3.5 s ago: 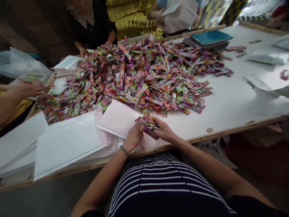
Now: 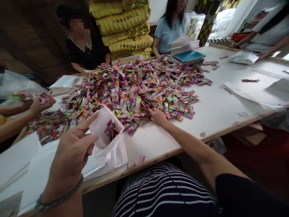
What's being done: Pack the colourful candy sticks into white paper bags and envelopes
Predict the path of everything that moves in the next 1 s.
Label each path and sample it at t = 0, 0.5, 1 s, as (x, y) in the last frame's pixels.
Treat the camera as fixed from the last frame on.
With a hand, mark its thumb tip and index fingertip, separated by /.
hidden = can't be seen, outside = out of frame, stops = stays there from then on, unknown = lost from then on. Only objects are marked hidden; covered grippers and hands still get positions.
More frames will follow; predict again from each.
small bunch of colourful candy sticks: hidden (164, 128) (164, 134)
right hand: (151, 116)/(148, 110) (173, 130)/(166, 127) (170, 135)/(164, 133)

